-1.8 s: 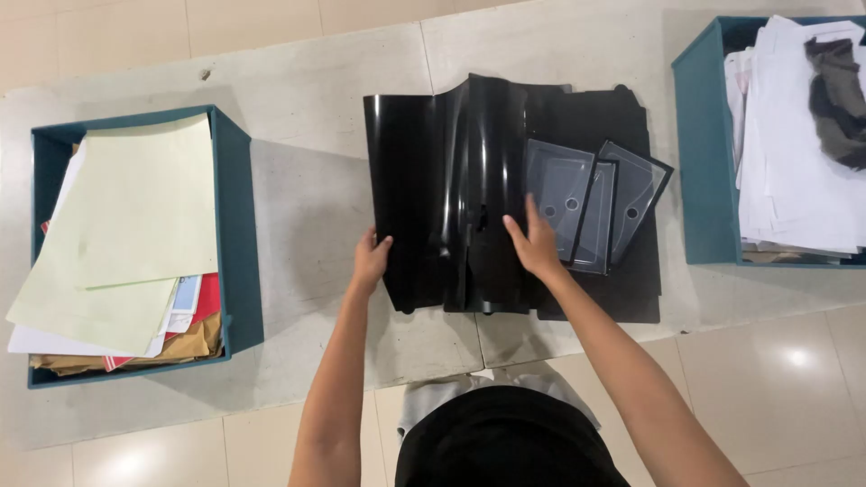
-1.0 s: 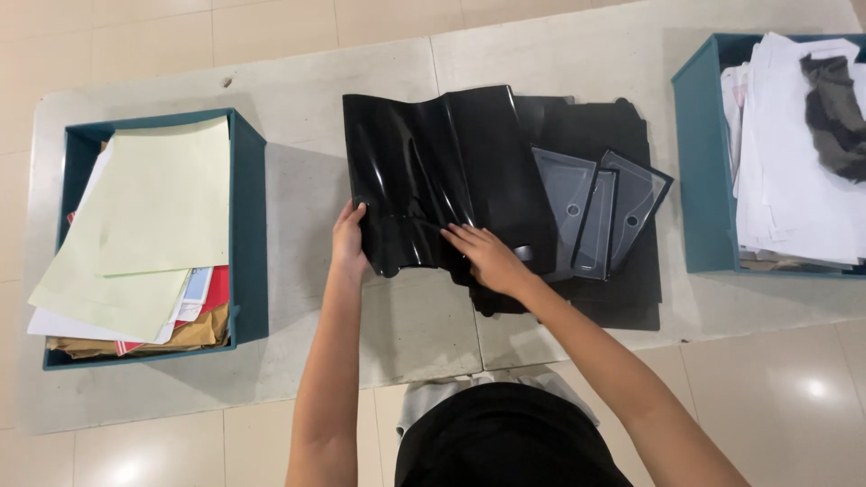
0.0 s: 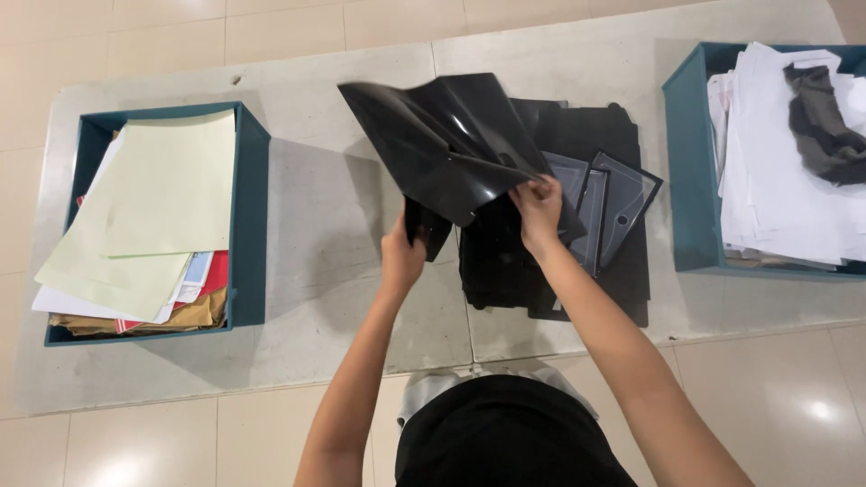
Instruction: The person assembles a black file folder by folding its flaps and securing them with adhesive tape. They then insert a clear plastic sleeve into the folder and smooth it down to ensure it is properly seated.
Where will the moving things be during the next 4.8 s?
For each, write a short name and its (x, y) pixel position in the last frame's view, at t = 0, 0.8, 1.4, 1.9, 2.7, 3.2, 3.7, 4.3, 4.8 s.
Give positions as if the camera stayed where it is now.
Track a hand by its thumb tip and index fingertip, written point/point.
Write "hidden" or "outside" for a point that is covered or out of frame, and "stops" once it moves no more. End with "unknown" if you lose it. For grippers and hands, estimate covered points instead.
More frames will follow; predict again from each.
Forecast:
glossy black plastic folding file box: (453, 160) (454, 161) (463, 163) (480, 150) (445, 174) (451, 191) (440, 213) (441, 215) (442, 226)
left hand: (416, 231)/(405, 195) (385, 241)/(399, 196) (429, 182)/(389, 162) (499, 249)/(428, 192) (365, 265)/(396, 225) (448, 186)/(435, 155) (452, 198)/(408, 165) (460, 209)/(423, 171) (422, 223)/(415, 197)
right hand: (523, 183)/(532, 175) (521, 193)/(516, 181) (530, 208)/(521, 199) (522, 211)/(506, 199) (528, 215)/(527, 221) (532, 239)/(530, 243) (525, 250)/(537, 270) (470, 213)/(492, 172) (469, 224)/(494, 182)

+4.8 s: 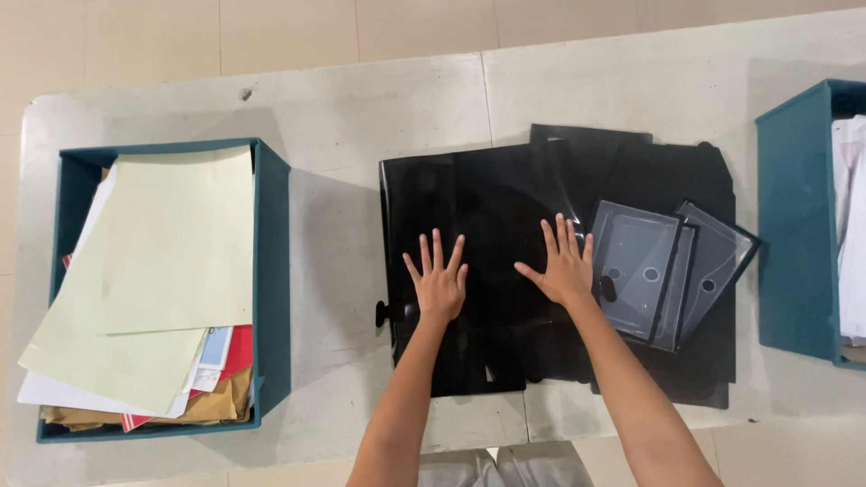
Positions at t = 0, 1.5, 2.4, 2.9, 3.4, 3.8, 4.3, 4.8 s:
glossy black plastic folding file box: (487, 268) (481, 260) (541, 234) (542, 228) (500, 204) (495, 207) (507, 233) (503, 264)
left hand: (465, 264)/(458, 234) (414, 264)/(372, 247) (477, 301)/(464, 248) (480, 332)/(502, 280) (453, 286)/(450, 252) (470, 303)/(480, 267) (471, 272)/(476, 257) (382, 213)/(386, 223)
right hand: (516, 267)/(547, 219) (560, 285)/(589, 266) (616, 246)/(617, 234) (616, 239)/(626, 219) (579, 286)/(597, 241) (594, 273)/(595, 261) (625, 257)/(627, 242) (662, 316)/(656, 289)

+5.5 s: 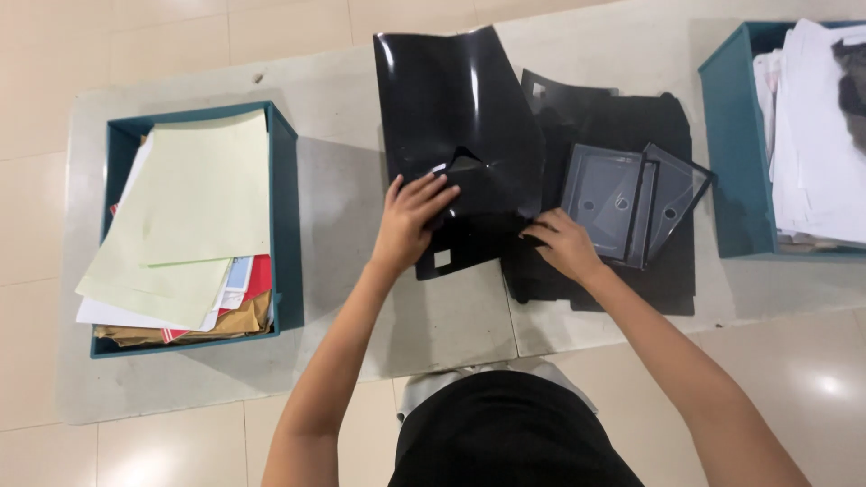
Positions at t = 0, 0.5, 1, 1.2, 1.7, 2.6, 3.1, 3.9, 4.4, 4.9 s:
glossy black plastic folding file box: (457, 149) (446, 138) (475, 138) (477, 135) (462, 101) (442, 206) (423, 217) (434, 210) (442, 200) (427, 173)
left hand: (430, 222)/(456, 188) (444, 244)/(466, 206) (455, 270)/(409, 217) (436, 262)/(410, 210) (418, 181)/(399, 179) (363, 195)/(338, 150) (334, 187)/(330, 189) (348, 183)/(340, 179) (349, 176)/(353, 168) (373, 185)/(357, 131)
right hand: (539, 245)/(527, 231) (524, 211)/(553, 175) (573, 146)/(577, 135) (572, 137)/(585, 111) (586, 57)/(583, 52) (584, 117)/(556, 142) (653, 151)/(558, 172) (543, 275)/(610, 149) (531, 247)/(559, 209) (516, 251)/(513, 176)

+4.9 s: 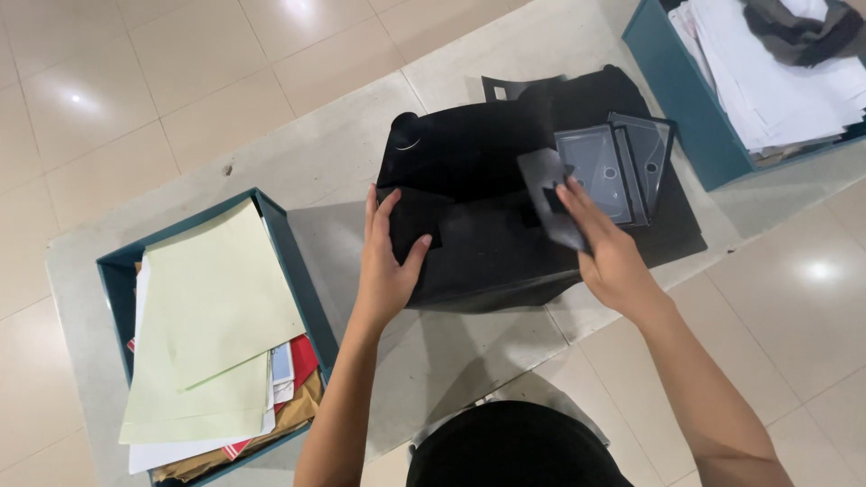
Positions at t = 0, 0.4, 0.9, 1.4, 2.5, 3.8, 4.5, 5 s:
glossy black plastic folding file box: (476, 210) (478, 214) (480, 215) (486, 209) (499, 219) (491, 208) (492, 210) (498, 223)
left hand: (426, 238)/(397, 193) (420, 234)/(363, 187) (457, 254)/(382, 198) (491, 272)/(412, 196) (533, 215)/(506, 183) (501, 235)/(419, 180) (464, 274)/(412, 202) (436, 247)/(399, 198)
right hand: (582, 252)/(561, 187) (550, 283)/(553, 189) (550, 251)/(551, 185) (554, 265)/(565, 176) (630, 206)/(646, 172) (588, 186)/(592, 152) (572, 213)/(559, 184) (583, 212)/(580, 179)

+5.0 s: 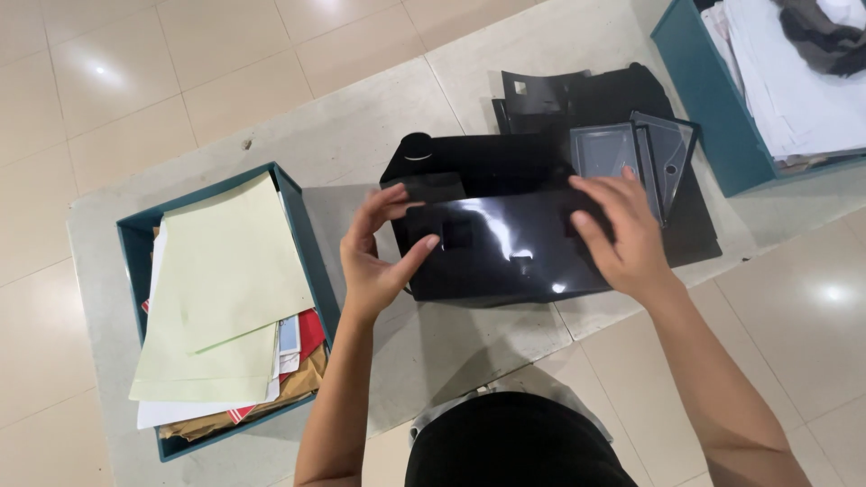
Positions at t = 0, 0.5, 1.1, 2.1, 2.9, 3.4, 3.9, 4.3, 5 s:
glossy black plastic folding file box: (494, 219) (500, 225) (429, 230) (426, 221) (408, 173) (421, 173) (439, 178) (438, 177) (440, 171)
left hand: (432, 239)/(399, 186) (437, 310)/(453, 310) (369, 138)/(353, 124) (512, 325)/(452, 254) (384, 233)/(380, 231) (370, 243)/(365, 260) (394, 242)/(374, 193) (397, 235)/(363, 168) (390, 186)/(365, 160)
right hand: (578, 216)/(578, 183) (541, 182)/(539, 109) (493, 283)/(485, 225) (489, 245)/(517, 174) (515, 232)/(523, 181) (515, 195)/(527, 192) (467, 220)/(465, 182) (426, 241)/(414, 190) (418, 225)/(413, 206)

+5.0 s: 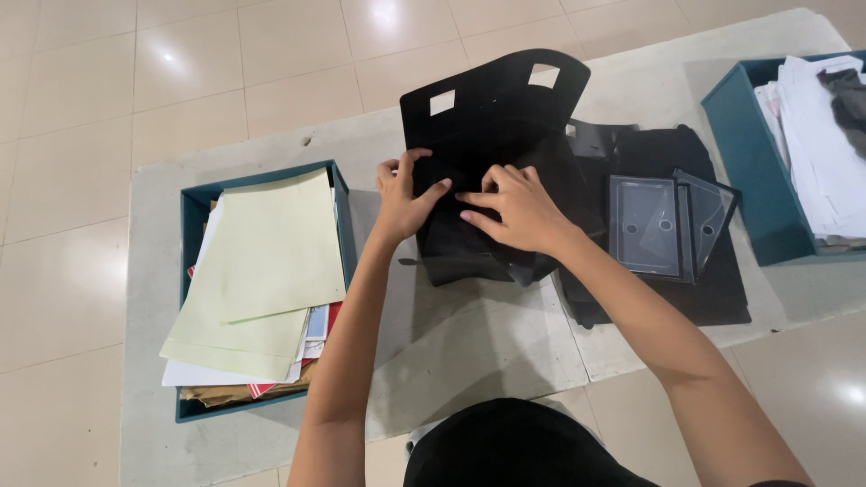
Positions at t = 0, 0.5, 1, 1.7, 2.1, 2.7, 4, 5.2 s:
left hand: (445, 182)/(426, 154) (435, 177)/(431, 155) (440, 180)/(435, 154) (442, 176)/(428, 149) (453, 175)/(434, 145) (525, 152)/(519, 147) (525, 150)/(528, 149) (444, 198)/(413, 159)
right hand: (467, 219)/(464, 202) (461, 220)/(477, 192) (458, 219)/(478, 197) (464, 197)/(484, 161) (537, 178)/(574, 119) (546, 184)/(555, 160) (536, 204)/(540, 181) (571, 187)/(578, 150)

